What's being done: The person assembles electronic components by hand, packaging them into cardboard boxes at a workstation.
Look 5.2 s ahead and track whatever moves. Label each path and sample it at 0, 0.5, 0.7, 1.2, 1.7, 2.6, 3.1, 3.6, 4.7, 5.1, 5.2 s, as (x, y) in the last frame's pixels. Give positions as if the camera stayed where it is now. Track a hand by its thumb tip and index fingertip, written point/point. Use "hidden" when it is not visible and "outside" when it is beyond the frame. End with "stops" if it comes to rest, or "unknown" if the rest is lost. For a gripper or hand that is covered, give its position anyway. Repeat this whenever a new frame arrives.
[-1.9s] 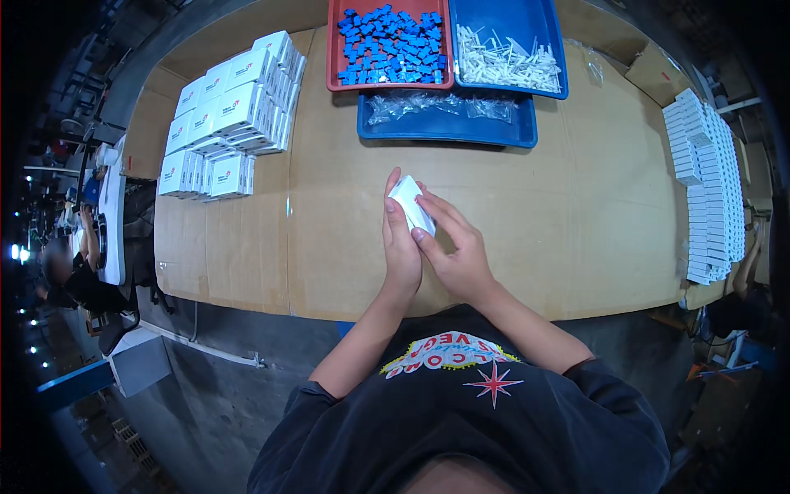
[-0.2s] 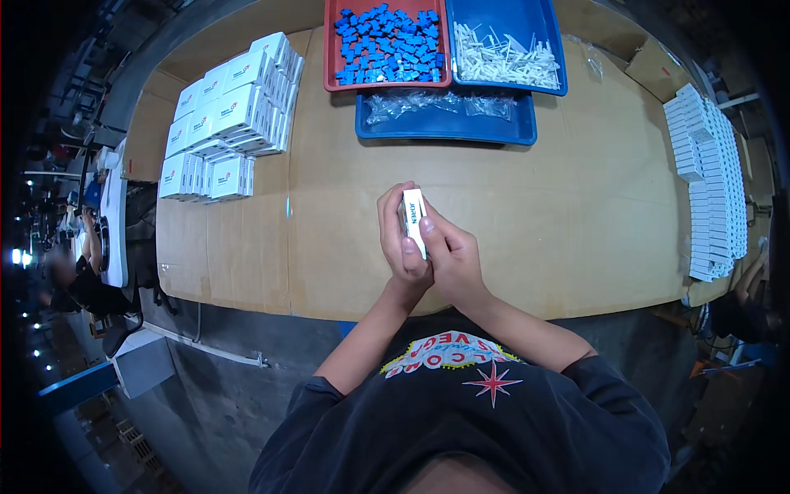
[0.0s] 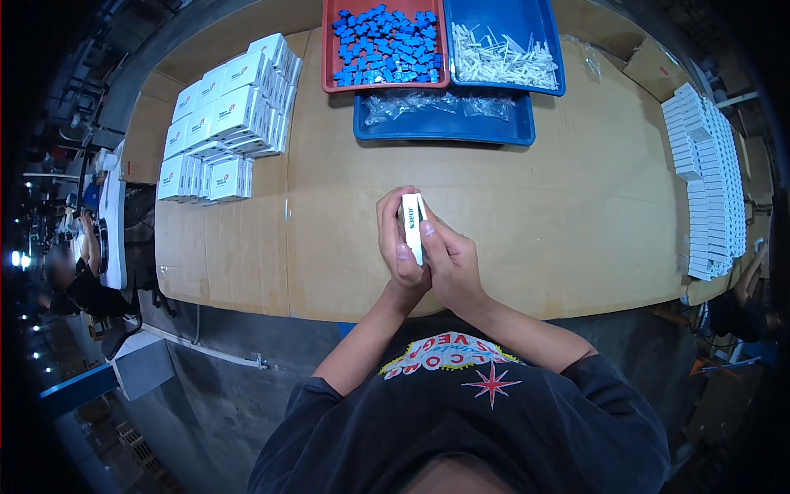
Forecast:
white switch base with metal plate: (411, 226) (407, 209) (421, 225) (432, 236) (415, 211) (406, 208) (393, 205) (416, 203) (398, 211) (414, 209) (416, 213)
white switch cover plate: (423, 225) (423, 210) (435, 219) (444, 234) (430, 205) (418, 207) (406, 204) (426, 198) (410, 213) (422, 207) (424, 210)
left hand: (403, 243)/(408, 189) (400, 220)/(394, 171) (389, 201)/(427, 181) (407, 205)/(449, 201) (417, 204)/(429, 188) (405, 204)/(425, 203) (394, 202)/(409, 191) (418, 207)/(393, 167) (377, 209)/(390, 173) (430, 228)/(396, 170) (430, 228)/(403, 176)
right hand: (424, 227)/(415, 203) (438, 227)/(433, 190) (434, 259)/(434, 194) (432, 273)/(429, 206) (465, 207)/(446, 178) (437, 230)/(427, 204) (429, 227)/(420, 200) (430, 218)/(426, 191) (423, 230)/(420, 198) (421, 215)/(418, 195) (419, 217)/(418, 195)

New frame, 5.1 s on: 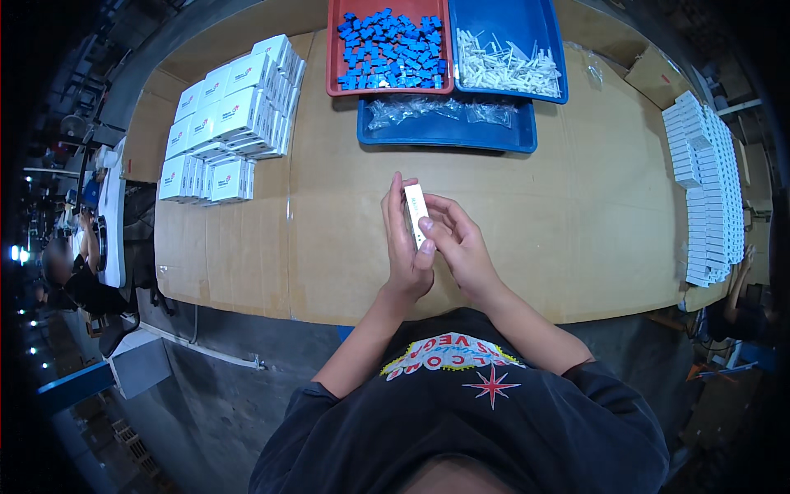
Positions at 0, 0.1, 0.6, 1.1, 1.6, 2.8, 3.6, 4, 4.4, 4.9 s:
white switch base with metal plate: (416, 215) (418, 219) (415, 231) (409, 220) (439, 245) (426, 215) stops
white switch cover plate: (423, 214) (425, 216) (427, 228) (417, 212) (453, 243) (490, 200) (477, 219) stops
small clear plastic bag: hidden hidden hidden hidden hidden hidden hidden hidden (373, 111) (427, 195)
left hand: (432, 235)/(399, 176) (432, 235)/(405, 182) (408, 241)/(412, 196) (385, 207)/(409, 183) (423, 208)/(460, 211) (404, 210)/(413, 189) (422, 255)/(421, 231) (377, 130)/(369, 124) (378, 121)/(373, 122) (425, 198)/(420, 193)
right hand: (423, 221)/(420, 201) (421, 224)/(420, 201) (428, 230)/(417, 209) (430, 238)/(434, 193) (437, 275)/(438, 213) (484, 209)/(502, 189) (467, 245)/(470, 234) (467, 233)/(469, 226) (473, 228)/(474, 220) (442, 204)/(440, 200)

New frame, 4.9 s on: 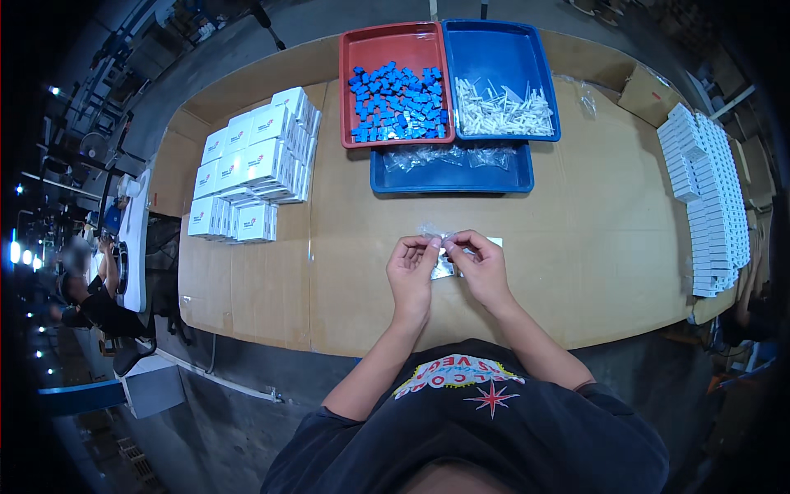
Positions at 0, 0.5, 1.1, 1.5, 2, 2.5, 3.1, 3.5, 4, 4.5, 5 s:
small clear plastic bag: (434, 238) (439, 249) (444, 248) (445, 248) (443, 255) (439, 258) (443, 263) (449, 263) (452, 276) (452, 286) (453, 283)
left hand: (432, 241)/(428, 237) (419, 237)/(413, 235) (447, 260)/(442, 257) (447, 251)/(446, 255) (431, 240)/(440, 242) (451, 259)/(435, 229) (455, 278)/(451, 252) (457, 279)/(453, 247) (452, 266)/(460, 264) (452, 262)/(471, 278) (444, 254)/(466, 261)
right hand: (448, 246)/(446, 242) (457, 254)/(455, 254) (457, 252)/(457, 253) (465, 248)/(461, 240) (457, 257)/(453, 245) (458, 256)/(453, 254) (457, 257)/(456, 255) (460, 256)/(460, 247) (464, 252)/(454, 249) (462, 252)/(437, 259) (458, 253)/(436, 265)

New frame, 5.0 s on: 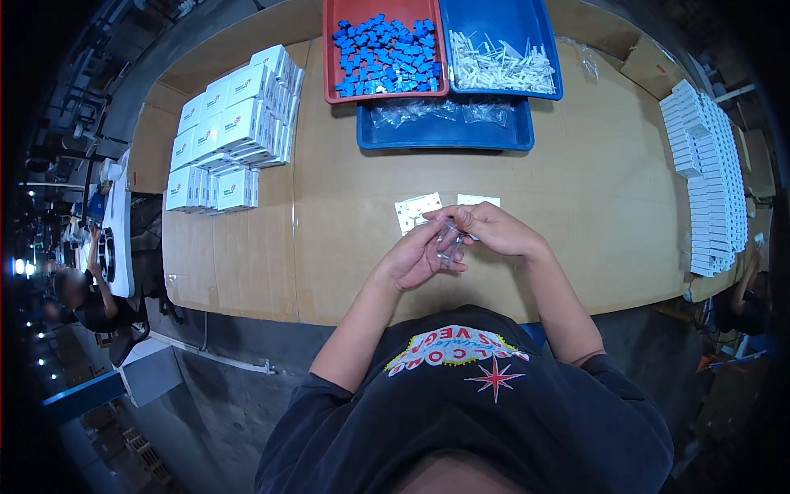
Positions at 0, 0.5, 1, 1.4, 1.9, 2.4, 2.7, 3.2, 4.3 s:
small clear plastic bag: (448, 245) (447, 239) (440, 246) (446, 257) (443, 257) (442, 245) (436, 232) (445, 239) (443, 237)
metal screw: hidden hidden hidden hidden hidden (496, 43) (464, 189) (445, 230) (449, 251)
left hand: (437, 214)/(461, 220) (441, 221)/(460, 231) (428, 222)/(458, 230) (435, 240)/(463, 246) (434, 239)/(461, 244) (428, 230)/(458, 233) (420, 216)/(452, 219) (431, 217)/(456, 222) (430, 213)/(457, 218)
right hand: (454, 211)/(429, 225) (442, 225)/(446, 246) (506, 84)/(502, 79) (478, 59)/(472, 57) (485, 55)/(486, 53) (511, 59)/(503, 57) (474, 181)/(471, 174) (453, 223)/(449, 222) (440, 211)/(432, 226)

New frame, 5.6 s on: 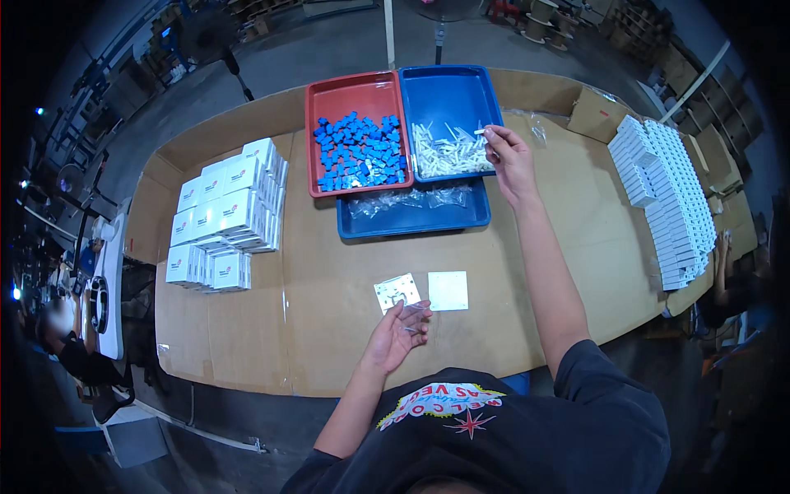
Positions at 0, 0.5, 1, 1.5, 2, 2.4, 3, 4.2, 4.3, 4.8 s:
white plastic wall plug: (480, 131) (430, 286) (423, 319) (420, 323) (420, 319) (419, 320) (415, 324) (421, 321) (419, 322) (410, 314)
metal screw: hidden hidden hidden hidden hidden hidden hidden (488, 172) (487, 178) (431, 261)
left hand: (398, 302)/(427, 304) (400, 293)/(428, 294) (414, 301)/(433, 301) (413, 299)/(432, 298) (411, 298)/(431, 297) (407, 297)/(431, 295) (406, 301)/(433, 303) (410, 299)/(436, 300) (410, 300)/(435, 300) (398, 292)/(426, 291)
right hand: (485, 135)/(484, 130) (437, 283)/(436, 276) (430, 305)/(424, 304) (419, 300)/(416, 309) (417, 297)/(417, 305) (417, 288)/(416, 296) (439, 142)/(436, 136) (492, 176)/(486, 170) (491, 185)/(484, 176) (439, 261)/(434, 252)

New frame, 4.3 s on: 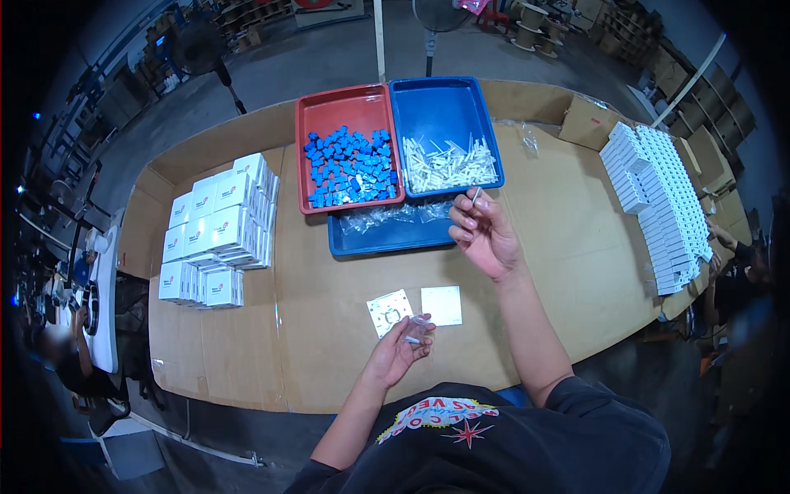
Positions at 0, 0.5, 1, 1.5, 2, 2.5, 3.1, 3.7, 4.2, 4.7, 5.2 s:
metal screw: (475, 196) (422, 280) (411, 316) (403, 322) hidden hidden hidden hidden hidden hidden hidden
white plastic wall plug: hidden hidden hidden hidden hidden hidden hidden (453, 143) (456, 179) (423, 302) (419, 335)
left hand: (402, 318)/(427, 317) (390, 311)/(418, 309) (396, 312)/(420, 312) (397, 314)/(417, 312) (395, 311)/(417, 309) (398, 313)/(419, 309) (415, 330)/(424, 316) (402, 324)/(418, 311) (401, 318)/(427, 317) (397, 311)/(423, 312) (408, 317)/(429, 321)
right hand: (480, 203)/(473, 195) (429, 280)/(425, 270) (419, 310)/(417, 305) (409, 313)/(403, 317) (403, 313)/(403, 321) (407, 306)/(406, 319) (444, 162)/(441, 158) (451, 152)/(447, 142) (466, 179)/(459, 174) (432, 300)/(428, 293) (425, 324)/(417, 324)

